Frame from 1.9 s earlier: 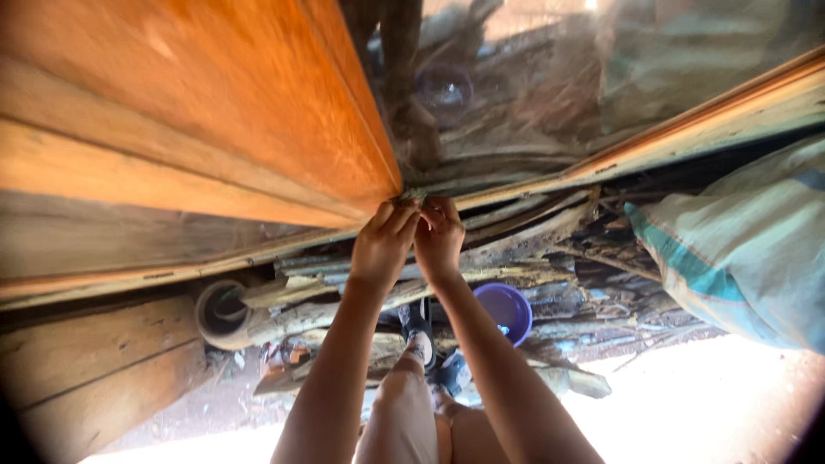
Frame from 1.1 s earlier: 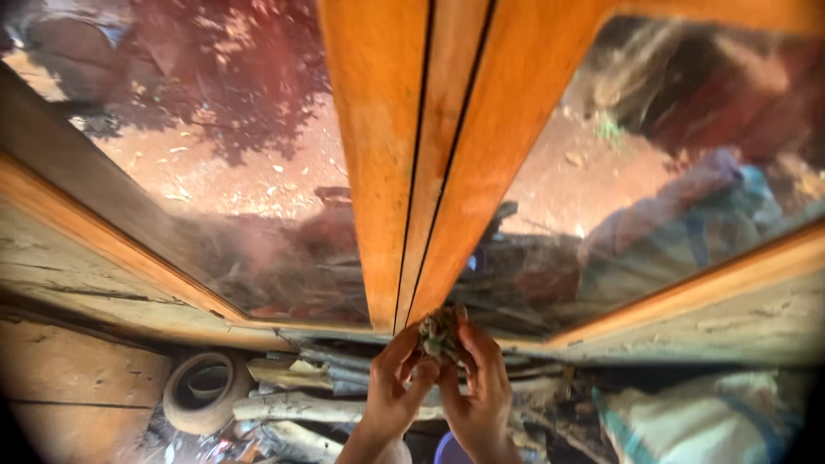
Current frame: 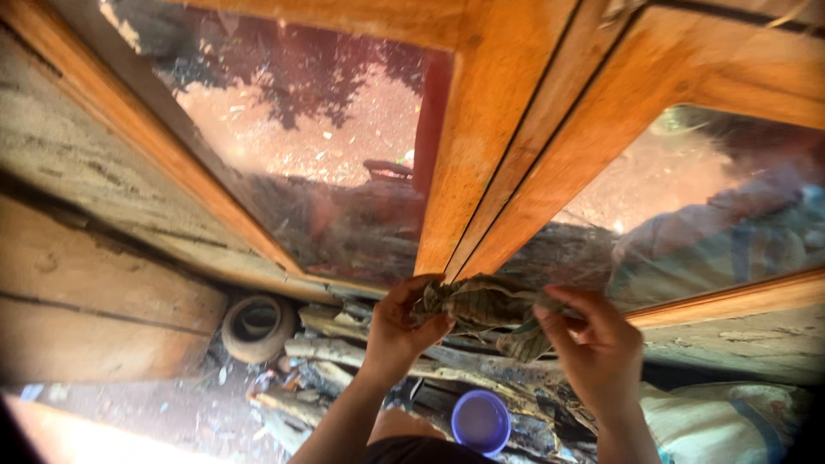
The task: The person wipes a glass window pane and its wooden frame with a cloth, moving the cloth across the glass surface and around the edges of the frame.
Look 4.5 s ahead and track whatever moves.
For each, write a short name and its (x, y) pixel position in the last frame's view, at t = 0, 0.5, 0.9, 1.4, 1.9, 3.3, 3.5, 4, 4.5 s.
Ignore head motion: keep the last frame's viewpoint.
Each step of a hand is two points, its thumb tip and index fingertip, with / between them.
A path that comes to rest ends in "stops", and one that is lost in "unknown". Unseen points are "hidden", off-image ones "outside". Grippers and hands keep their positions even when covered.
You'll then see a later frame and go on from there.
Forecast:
crumpled grey-green cloth: (487, 309) (439, 185) (411, 83) (460, 77) (442, 91) (443, 89) (433, 147) (452, 138) (434, 143)
left hand: (448, 320)/(439, 280) (420, 220)/(401, 182) (425, 131)/(398, 89) (471, 118)/(450, 62) (437, 110)/(416, 80) (437, 110)/(437, 92) (425, 153)/(431, 138) (448, 92)/(448, 68) (427, 163)/(432, 142)
right hand: (545, 318)/(554, 293) (474, 223)/(496, 187) (437, 114)/(424, 90) (489, 130)/(477, 93) (464, 165)/(467, 121) (438, 149)/(447, 108) (424, 196)/(426, 166) (470, 105)/(452, 70) (453, 168)/(438, 145)

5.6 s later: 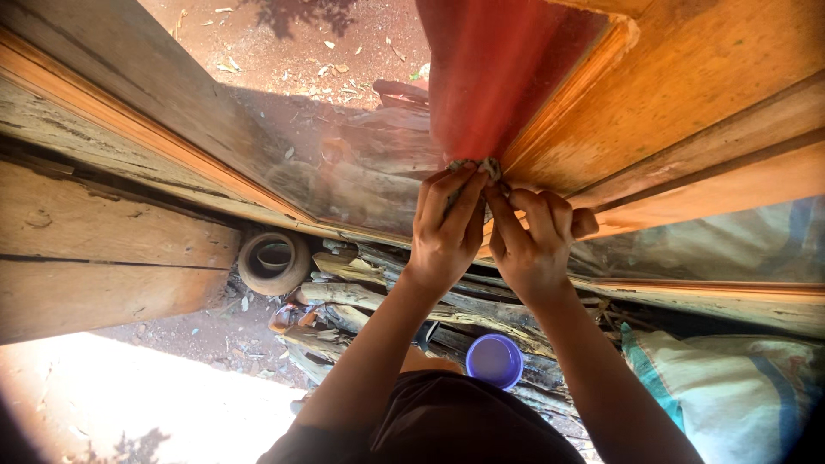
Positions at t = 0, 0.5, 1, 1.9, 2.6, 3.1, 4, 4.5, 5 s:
crumpled grey-green cloth: (480, 173) (467, 188) (458, 203) (452, 216) (444, 228) (440, 238) (446, 257) (486, 190) (500, 115)
left hand: (477, 189)/(483, 167) (466, 201)/(467, 182) (455, 214)/(454, 200) (446, 228)/(444, 215) (438, 233)/(437, 224) (434, 240)/(435, 233) (446, 277)/(442, 248) (416, 229)/(400, 219) (424, 86)/(440, 82)
right hand: (495, 203)/(489, 181) (467, 222)/(474, 194) (461, 231)/(463, 207) (454, 245)/(455, 223) (447, 258)/(447, 233) (448, 269)/(443, 241) (469, 268)/(479, 231) (498, 211)/(489, 208) (508, 157)/(485, 144)

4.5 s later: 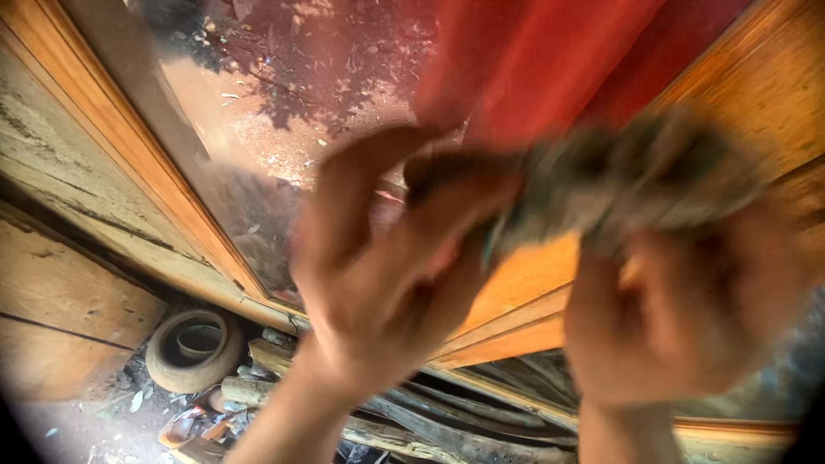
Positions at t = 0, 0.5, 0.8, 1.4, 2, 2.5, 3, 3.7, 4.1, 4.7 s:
crumpled grey-green cloth: (606, 183) (647, 69) (608, 44) (481, 189) (438, 253) (425, 278) (405, 300) (386, 316) (382, 323) (435, 237)
left hand: (491, 230)/(491, 186) (548, 8)/outside (495, 101)/(519, 64) (452, 209)/(460, 181) (417, 267)/(423, 252) (412, 291)/(417, 278) (393, 308)/(400, 303) (378, 321)/(383, 317) (363, 323)/(361, 309) (362, 268)/(326, 174)
right hand: (572, 252)/(589, 226) (602, 172)/(594, 129) (586, 165)/(572, 132) (490, 220)/(479, 196) (450, 282)/(441, 264) (436, 302)/(430, 286) (414, 317)/(408, 306) (397, 326)/(391, 324) (392, 332)/(395, 310) (481, 249)/(491, 212)

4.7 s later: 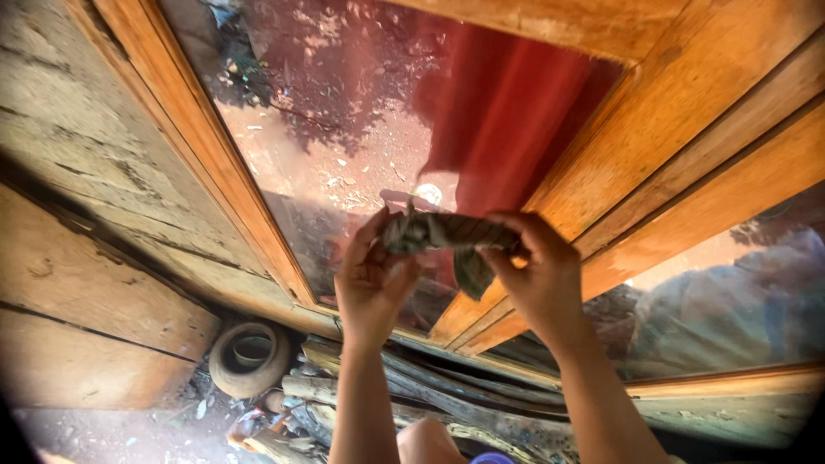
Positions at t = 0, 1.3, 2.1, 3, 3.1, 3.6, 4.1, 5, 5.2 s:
crumpled grey-green cloth: (454, 240) (425, 123) (407, 209) (405, 294) (412, 308) (422, 308) (447, 224) (314, 65) (329, 81)
left hand: (414, 260)/(390, 209) (408, 132)/(414, 100) (397, 216)/(395, 200) (400, 299)/(400, 290) (410, 310)/(409, 308) (404, 303)/(394, 294) (432, 250)/(411, 216) (292, 48)/(288, 43) (303, 60)/(300, 65)
right hand: (483, 245)/(486, 222) (445, 157)/(432, 132) (426, 235)/(413, 217) (417, 310)/(407, 299) (420, 318)/(413, 310) (447, 313)/(451, 300) (459, 247)/(468, 219) (355, 60)/(325, 47) (368, 80)/(325, 59)

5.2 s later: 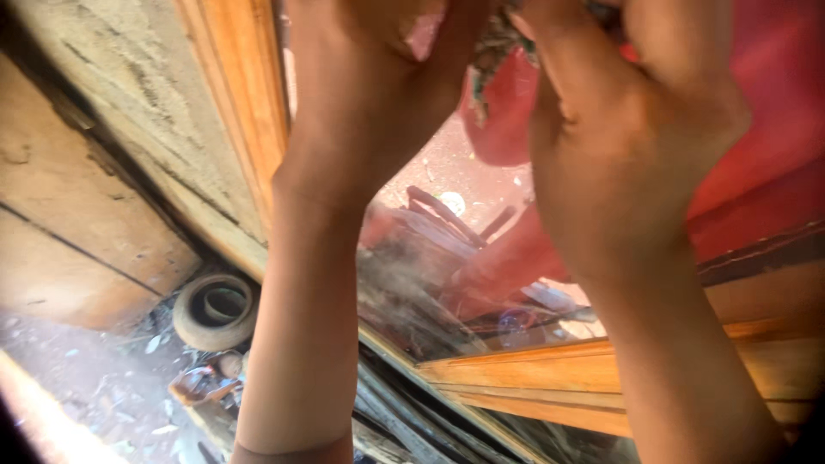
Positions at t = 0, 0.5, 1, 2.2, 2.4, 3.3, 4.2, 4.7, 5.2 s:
crumpled grey-green cloth: (500, 41) (451, 175) (391, 255) (516, 177) (480, 221) (390, 308) outside (440, 17) (350, 71)
left hand: outside (424, 189)/(432, 179) (378, 271)/(382, 268) unknown
right hand: (565, 64)/outside (456, 213)/(434, 195) (399, 292)/(392, 281) (545, 213)/(536, 192) (466, 253)/(463, 245) (381, 339)/(400, 310) (572, 32)/outside outside (292, 8)/outside

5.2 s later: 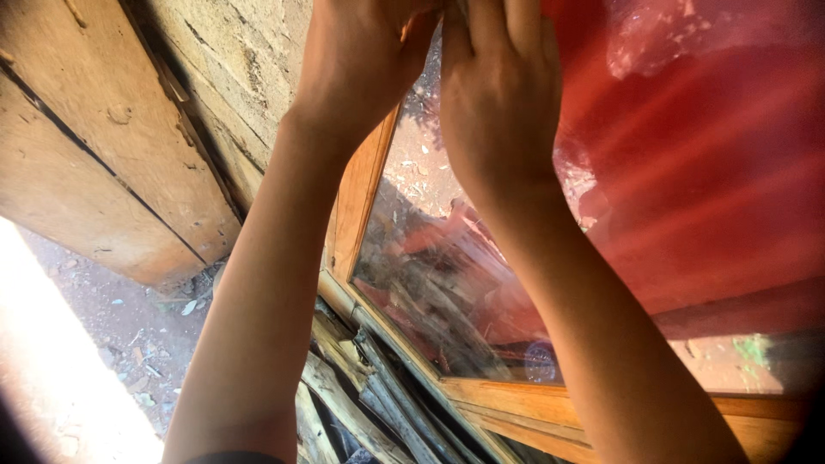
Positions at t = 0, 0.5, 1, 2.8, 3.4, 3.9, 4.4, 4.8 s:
crumpled grey-green cloth: (487, 90) (416, 111) (375, 220) (486, 157) (422, 224) (412, 275) (451, 364) (475, 359)
left hand: (428, 9)/(432, 2) (391, 136)/(398, 132) (367, 233)/(370, 233) unknown
right hand: (457, 28)/(460, 0) (408, 147)/(412, 122) (376, 250)/(375, 232) (523, 170)/(520, 147) (427, 259)/(426, 244) (412, 306)/(409, 297) (475, 357)/(468, 338) (489, 382)/(497, 344)

